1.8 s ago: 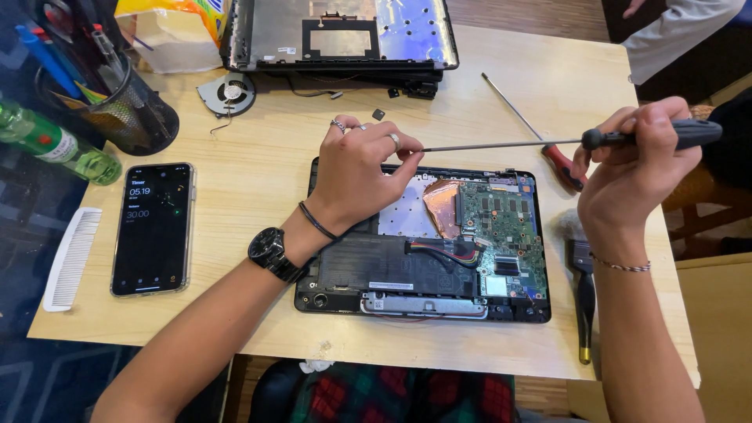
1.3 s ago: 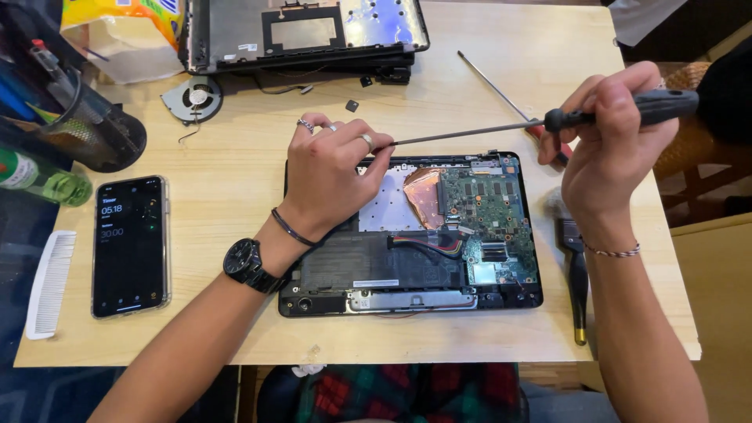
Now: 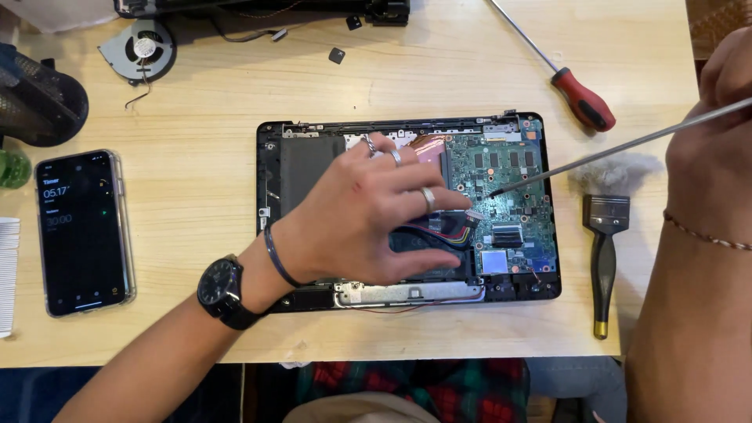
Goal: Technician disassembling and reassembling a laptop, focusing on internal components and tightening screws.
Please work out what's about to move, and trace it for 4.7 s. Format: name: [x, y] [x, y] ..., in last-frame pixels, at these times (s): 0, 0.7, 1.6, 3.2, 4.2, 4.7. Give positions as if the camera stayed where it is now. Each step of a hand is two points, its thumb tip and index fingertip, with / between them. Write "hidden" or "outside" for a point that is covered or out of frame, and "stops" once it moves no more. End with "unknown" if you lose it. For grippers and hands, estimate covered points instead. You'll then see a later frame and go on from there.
long black-handled screwdriver: [670, 130] [668, 121] [644, 186] [524, 142] [531, 116] [602, 136]
multicolored battery cable: [439, 239] [402, 303] [401, 303] [445, 255] stops
tiny screw: [493, 194] [457, 208] [449, 209] hidden hidden hidden
left hand: [462, 264]/[463, 206] [415, 286]/[395, 265] [408, 276]/[403, 257] [489, 196]/[512, 177] [457, 202]/[458, 206] [474, 203]/[480, 210]
right hand: outside/[749, 114] [695, 54]/[693, 110] [659, 118]/[653, 169] [612, 110]/[707, 84] [432, 148]/[531, 97] [540, 188]/[595, 100]

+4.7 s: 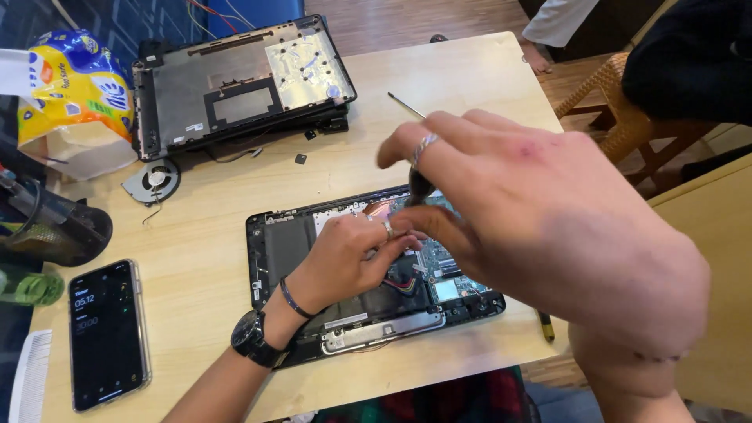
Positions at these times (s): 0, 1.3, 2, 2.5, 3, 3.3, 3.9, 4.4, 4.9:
long black-handled screwdriver: [419, 186] [416, 216] [410, 213] [412, 204] [402, 210] [419, 207] [416, 206] [401, 203] [405, 190]
left hand: [408, 242]/[417, 248] [418, 254]/[415, 242] [412, 251]/[409, 248] [411, 247]/[410, 244] [401, 242]/[411, 249] [402, 241]/[414, 249] [401, 236]/[411, 235] [402, 243]/[415, 250] [407, 241]/[409, 262]
right hand: [399, 217]/[410, 170] [429, 201]/[423, 193] [426, 198]/[410, 179] [412, 194]/[411, 162] [385, 201]/[401, 175] [387, 188]/[421, 173] [384, 198]/[395, 155] [392, 239]/[365, 174] [389, 203]/[402, 176]

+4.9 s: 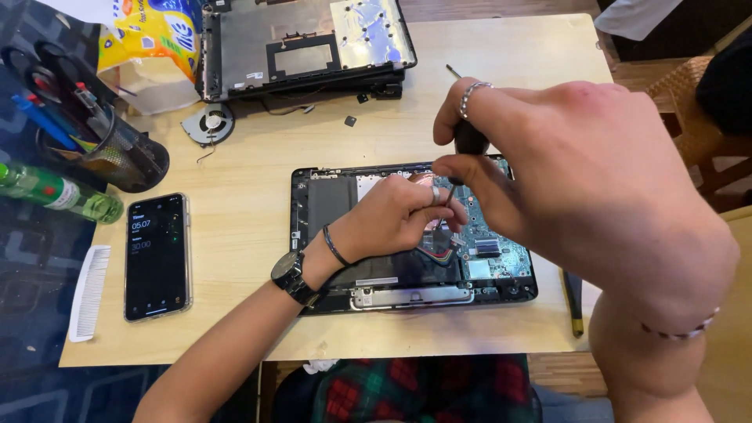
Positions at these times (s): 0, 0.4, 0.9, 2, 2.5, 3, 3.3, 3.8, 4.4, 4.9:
long black-handled screwdriver: [466, 147] [460, 172] [401, 96] [417, 70] [419, 69] [420, 69] [426, 59] [429, 57] [430, 54] [426, 44]
tiny screw: hidden hidden hidden [360, 124] [363, 123] [360, 121] [355, 114] [351, 113] [351, 111] [338, 110]
left hand: [451, 207]/[448, 229] [451, 208]/[457, 225] [301, 84]/[325, 112] [362, 130]/[359, 132] [363, 129]/[358, 134] [362, 126]/[358, 128] [356, 119]/[355, 120] [353, 118]/[351, 116] [350, 117]/[350, 114] [347, 112]/[347, 114]
right hand: [449, 158]/[465, 133] [478, 172]/[469, 126] [403, 100]/[421, 70] [413, 48]/[448, 27] [415, 47]/[451, 26] [419, 40]/[458, 21] [428, 33]/[468, 11] [430, 23]/[473, 13] [434, 24]/[472, 13] [450, 13]/outside

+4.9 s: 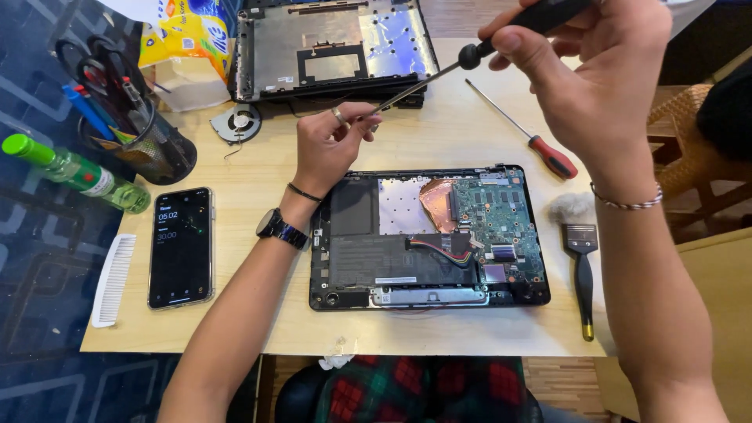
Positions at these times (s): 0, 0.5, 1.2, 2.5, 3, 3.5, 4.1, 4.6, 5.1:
long black-handled screwdriver: [470, 56] [485, 49] [494, 47] hidden [636, 314] [624, 309] [707, 306] [651, 315] [652, 315]
tiny screw: [369, 115] [372, 115] [375, 117] hidden [478, 299] [475, 299] [499, 275] [486, 285] [487, 287]
left hand: [377, 118]/[377, 120] [377, 117]/[377, 117] [377, 117]/[377, 119] [446, 225]/[461, 170] [448, 276]/[478, 208] [448, 275]/[473, 214] stops
right hand: [496, 30]/[524, 11] [510, 15]/[529, 13] [520, 8]/outside unknown

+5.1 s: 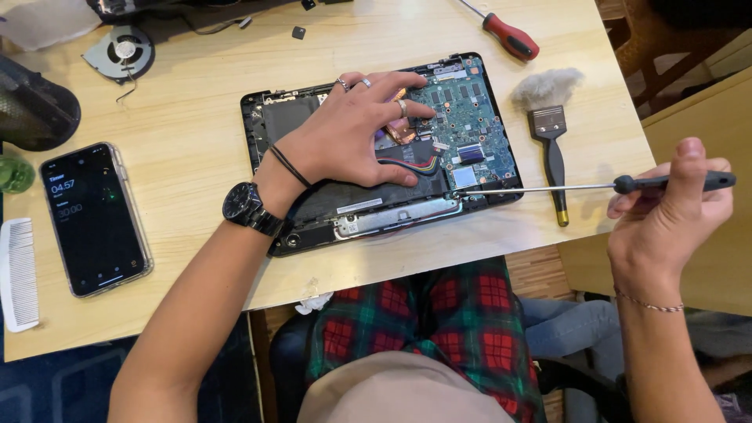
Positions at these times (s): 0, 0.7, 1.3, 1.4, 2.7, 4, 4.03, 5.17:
long black-handled screwdriver: [624, 184] [619, 183] [634, 189] [636, 188] [491, 98] [532, 113] [531, 110] [515, 129]
left hand: [417, 187]/[433, 117] [417, 187]/[433, 117] [418, 188]/[432, 118] [418, 188]/[433, 117] [477, 194]/[451, 172] [476, 179]/[494, 189] [482, 184]/[495, 186] [473, 173]/[470, 196]
right hand: [692, 142]/[681, 180] [684, 141]/[680, 178] [706, 148]/[727, 173] [706, 147]/[733, 167] [421, 101]/[500, 88] [483, 123]/[545, 69] [495, 120]/[536, 54] [557, 73]/[578, 26]

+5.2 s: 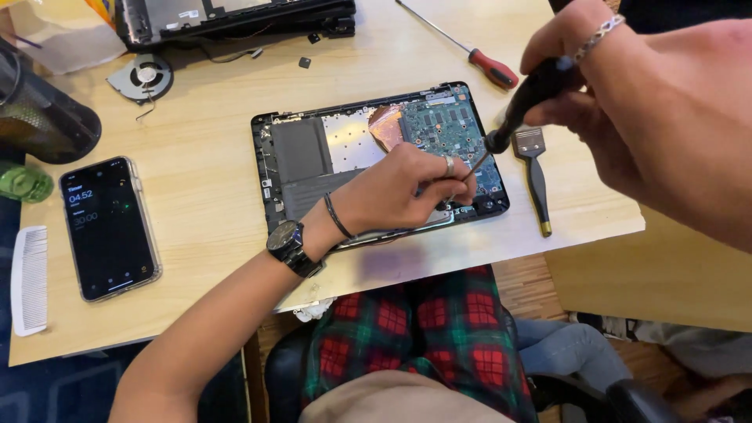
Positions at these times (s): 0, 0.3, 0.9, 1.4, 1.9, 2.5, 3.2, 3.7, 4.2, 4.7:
long black-handled screwdriver: [497, 141] [497, 140] [497, 139] [498, 137] [492, 158] [507, 150] [485, 146] [555, 180] [704, 291] [704, 290]
multicolored battery cable: [409, 181] [409, 181] [409, 181] [409, 181] [409, 181] [409, 181] hidden hidden [411, 161] [409, 166]
left hand: [463, 183]/[461, 203] [469, 197]/[471, 203] [470, 198]/[477, 195] [472, 203]/[471, 201] [465, 197]/[479, 191] [460, 190]/[488, 197] [456, 189]/[466, 206] [436, 151]/[442, 148] [427, 173]/[424, 157] [429, 172]/[417, 167]

